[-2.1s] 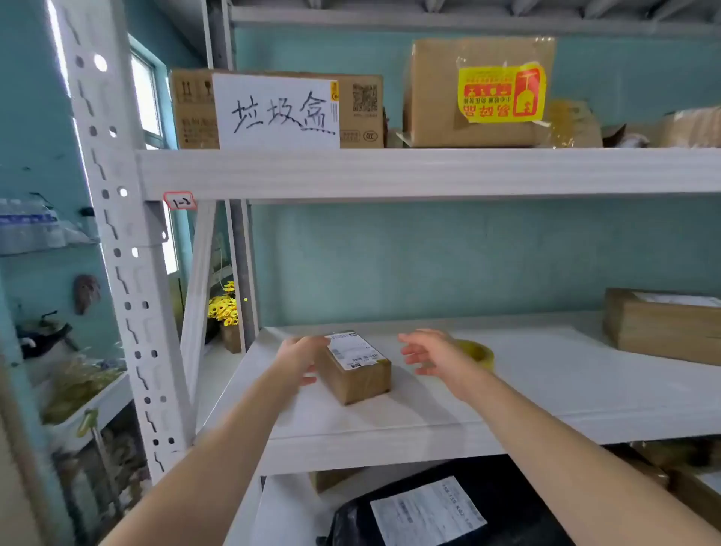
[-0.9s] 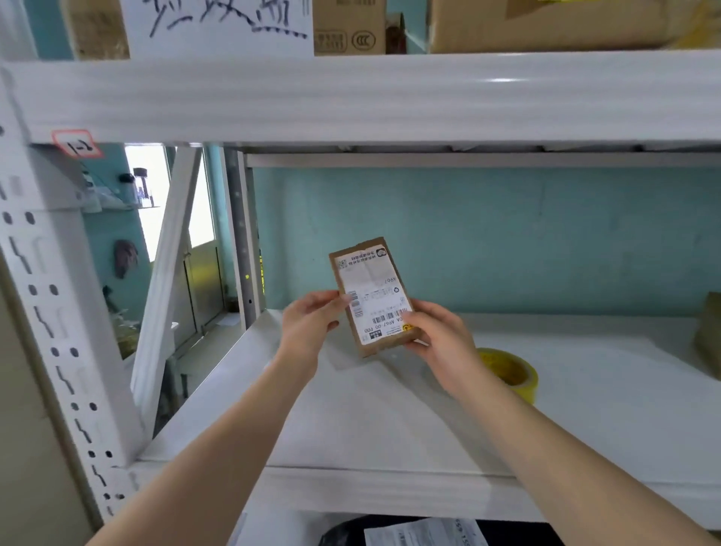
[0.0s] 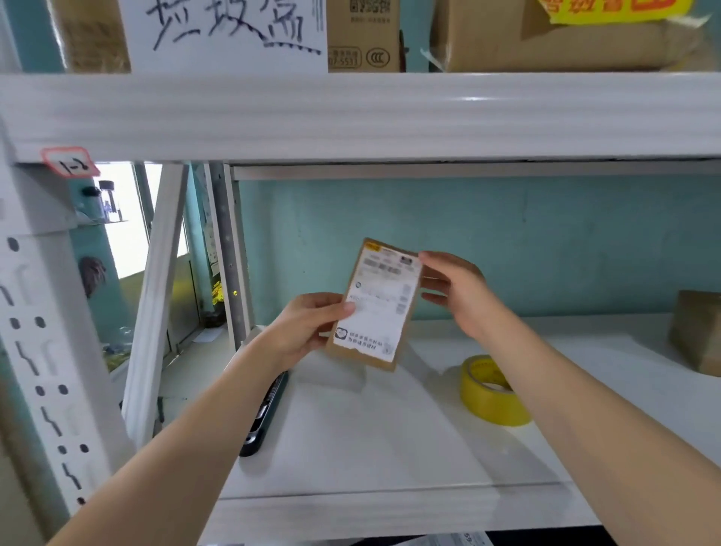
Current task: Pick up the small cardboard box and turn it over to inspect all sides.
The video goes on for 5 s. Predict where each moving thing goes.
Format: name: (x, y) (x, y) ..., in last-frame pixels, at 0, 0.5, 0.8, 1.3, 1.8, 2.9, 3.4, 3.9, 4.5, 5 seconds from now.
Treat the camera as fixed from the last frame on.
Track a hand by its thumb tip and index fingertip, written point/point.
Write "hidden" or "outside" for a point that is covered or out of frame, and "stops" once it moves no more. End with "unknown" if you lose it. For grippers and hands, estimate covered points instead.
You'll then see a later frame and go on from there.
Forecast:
small cardboard box: (377, 303) (371, 283) (371, 287) (372, 286) (380, 296) (379, 305) (376, 293) (378, 293) (371, 311) (369, 367)
left hand: (357, 310)/(357, 308) (352, 301)/(354, 286) (354, 302)/(349, 278) (359, 294)/(364, 292) (359, 309)/(370, 293) (354, 313)/(352, 294) (346, 307)/(349, 291) (353, 294)/(364, 304) (381, 326)/(344, 308) (335, 335)/(320, 327)
right hand: (415, 258)/(415, 257) (391, 295)/(390, 270) (398, 295)/(393, 278) (399, 298)/(397, 291) (403, 304)/(399, 295) (414, 323)/(414, 301) (409, 308)/(409, 299) (400, 296)/(396, 292) (381, 359)/(380, 293) (399, 364)/(386, 332)

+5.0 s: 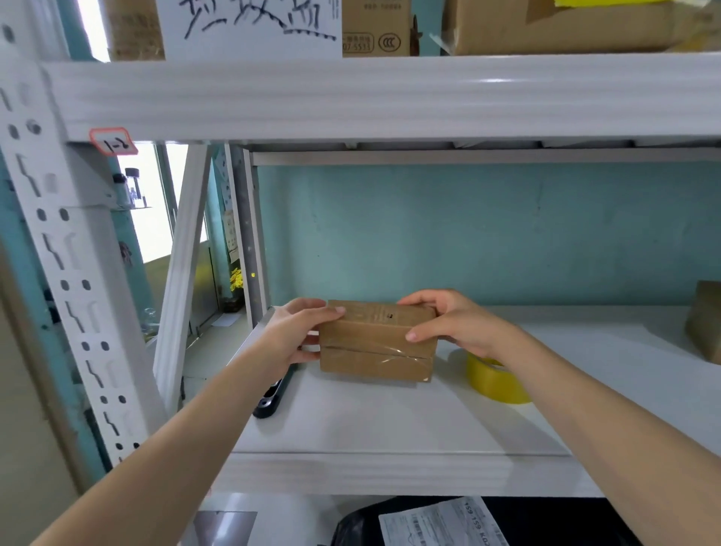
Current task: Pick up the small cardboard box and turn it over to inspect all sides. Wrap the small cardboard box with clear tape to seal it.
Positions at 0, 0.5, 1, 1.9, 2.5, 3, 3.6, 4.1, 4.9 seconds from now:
small cardboard box: (377, 341) (379, 362) stops
yellowish roll of clear tape: (500, 375) (500, 375) (500, 375) (565, 359) (451, 278) (325, 281) (314, 293) (324, 296) (315, 292)
left hand: (346, 311)/(332, 305) (342, 317)/(333, 318) (445, 306)/(445, 295) (547, 357)/(536, 358) (437, 278)/(432, 273) (330, 277)/(324, 270) (323, 291)/(318, 286) (333, 294)/(328, 291) (334, 284)/(321, 288)
right hand: (406, 341)/(395, 310) (414, 336)/(405, 308) (506, 340)/(508, 325) (583, 353)/(585, 350) (473, 255)/(464, 249) (343, 268)/(348, 248) (346, 279)/(344, 264) (351, 282)/(348, 274) (356, 265)/(351, 263)

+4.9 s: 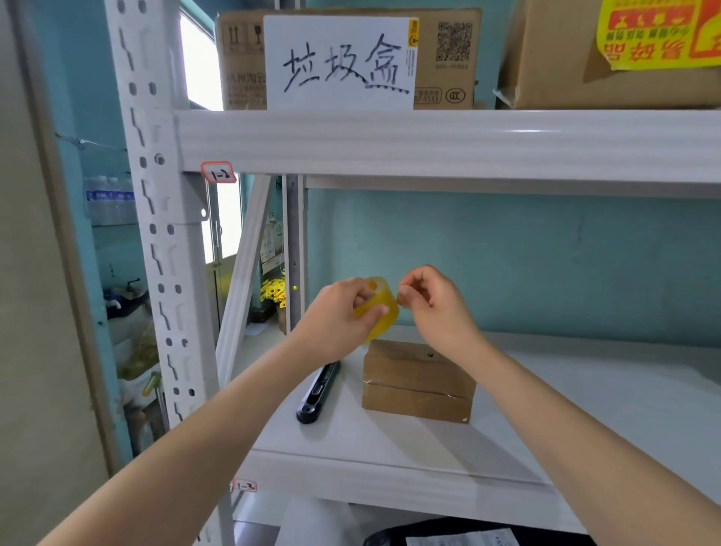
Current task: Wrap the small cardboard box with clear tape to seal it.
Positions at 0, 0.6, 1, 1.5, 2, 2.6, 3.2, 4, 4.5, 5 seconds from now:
yellowish roll of clear tape: (375, 308) (379, 300) (373, 307) (345, 325) (300, 325) (307, 340) (313, 354) (329, 355) (333, 358) (337, 354)
left hand: (383, 302)/(371, 305) (393, 276)/(373, 284) (375, 257)/(370, 293) (383, 273)/(339, 301) (379, 306)/(319, 298) (362, 321)/(353, 313) (366, 339)/(325, 332) (371, 339)/(342, 336) (377, 340)/(345, 339) (380, 343)/(340, 344)
right hand: (403, 286)/(399, 284) (407, 285)/(399, 288) (416, 263)/(415, 264) (441, 279)/(445, 282) (483, 311)/(488, 315) (489, 341)/(494, 349) (482, 368)/(485, 370) (487, 337)/(494, 319) (369, 395)/(388, 329) (377, 385)/(392, 350)

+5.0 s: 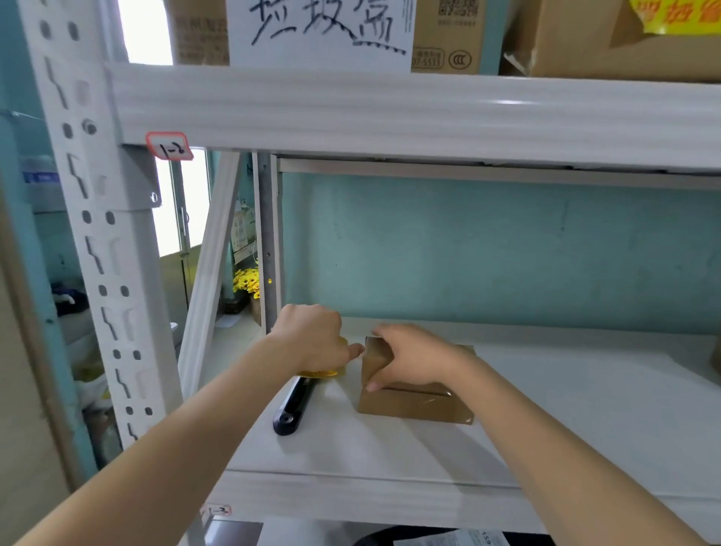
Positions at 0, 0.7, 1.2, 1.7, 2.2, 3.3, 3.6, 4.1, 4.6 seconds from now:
small cardboard box: (416, 381) (422, 347) (440, 372) (447, 376) (452, 375) (458, 341) (447, 382) (449, 385) (451, 378)
yellowish roll of clear tape: (319, 356) (305, 339) (359, 364) (365, 366) (373, 363) (304, 357) (300, 372) (331, 382) (336, 383)
left hand: (366, 343)/(322, 345) (372, 289)/(361, 272) (404, 315)/(380, 343) (408, 318)/(383, 348) (398, 316)/(381, 355) (359, 318)/(314, 332) (358, 354)/(314, 338) (385, 373)/(350, 355) (386, 370)/(353, 353)
right hand: (364, 389)/(379, 349) (412, 347)/(417, 299) (452, 366)/(443, 326) (410, 380)/(412, 291) (423, 366)/(424, 325) (495, 344)/(494, 314) (485, 395)/(472, 358) (464, 393)/(466, 316) (377, 418)/(387, 343)

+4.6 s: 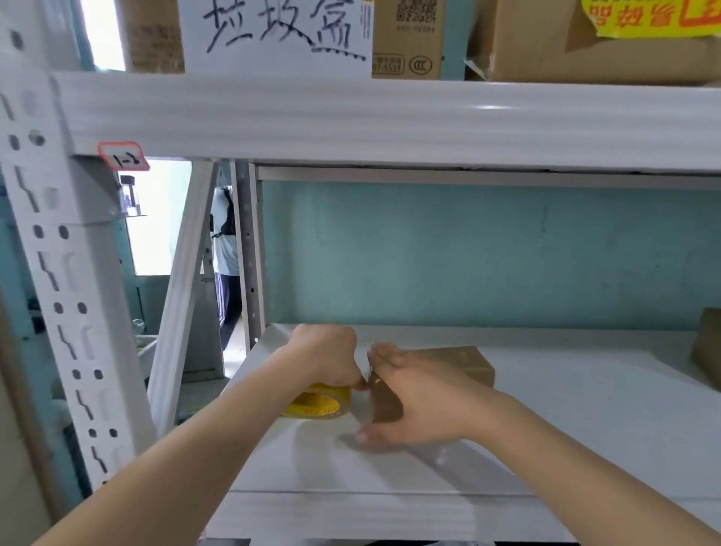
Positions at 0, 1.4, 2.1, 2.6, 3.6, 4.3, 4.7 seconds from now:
small cardboard box: (431, 385) (437, 355) (431, 377) (427, 382) (414, 371) (420, 397) (414, 380)
yellowish roll of clear tape: (315, 394) (325, 355) (352, 380) (352, 381) (301, 390) (311, 403) (291, 362)
left hand: (368, 379)/(333, 363) (374, 307)/(323, 333) (398, 330)/(355, 356) (400, 329)/(359, 360) (353, 340)/(313, 362) (370, 361)/(323, 364) (362, 315)/(319, 341)
right hand: (354, 430)/(367, 351) (439, 358)/(436, 309) (421, 362)/(426, 292) (382, 362)/(384, 297) (447, 372)/(447, 325) (457, 403)/(454, 360) (446, 382)/(447, 337)

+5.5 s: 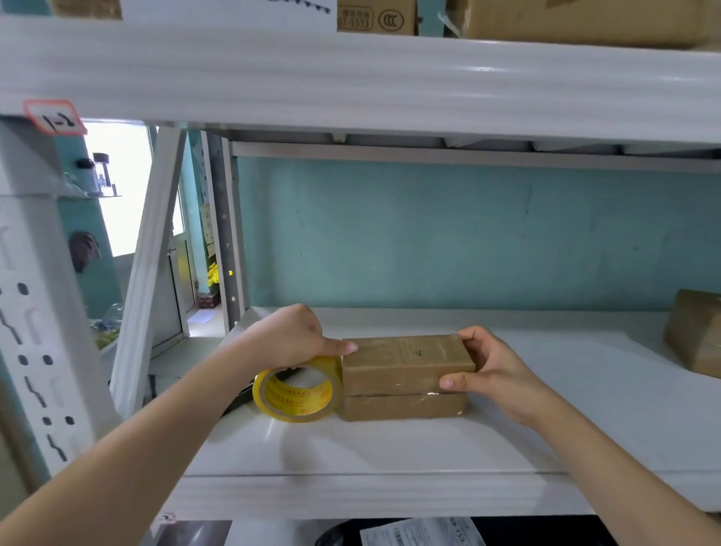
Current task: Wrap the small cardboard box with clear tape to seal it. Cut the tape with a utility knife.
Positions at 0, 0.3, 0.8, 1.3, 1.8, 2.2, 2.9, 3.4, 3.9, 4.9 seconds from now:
small cardboard box: (406, 377) (424, 379) (424, 375) (423, 379) (418, 382) (424, 383) (416, 387) stops
yellowish roll of clear tape: (297, 387) (318, 386) (327, 389) (325, 389) (312, 391) (282, 398) (276, 389) stops
black utility knife: (244, 397) (244, 397) (244, 397) (244, 397) (244, 397) (244, 397) (244, 397) (188, 404) (291, 287) (411, 336)
left hand: (357, 346)/(300, 344) (348, 343)/(314, 362) (369, 351)/(323, 353) (368, 351)/(325, 355) (342, 348)/(310, 366) (337, 354)/(278, 361) (241, 350)/(247, 354) (251, 367)/(229, 378) (322, 279)/(304, 295) (341, 351)/(327, 330)
right hand: (443, 393)/(447, 351) (459, 388)/(449, 326) (375, 418)/(380, 323) (394, 406)/(403, 318) (421, 404)/(409, 345) (435, 405)/(421, 349) (407, 397)/(390, 321) (417, 339)/(407, 307) (398, 286)/(396, 293) (399, 284)/(401, 295)

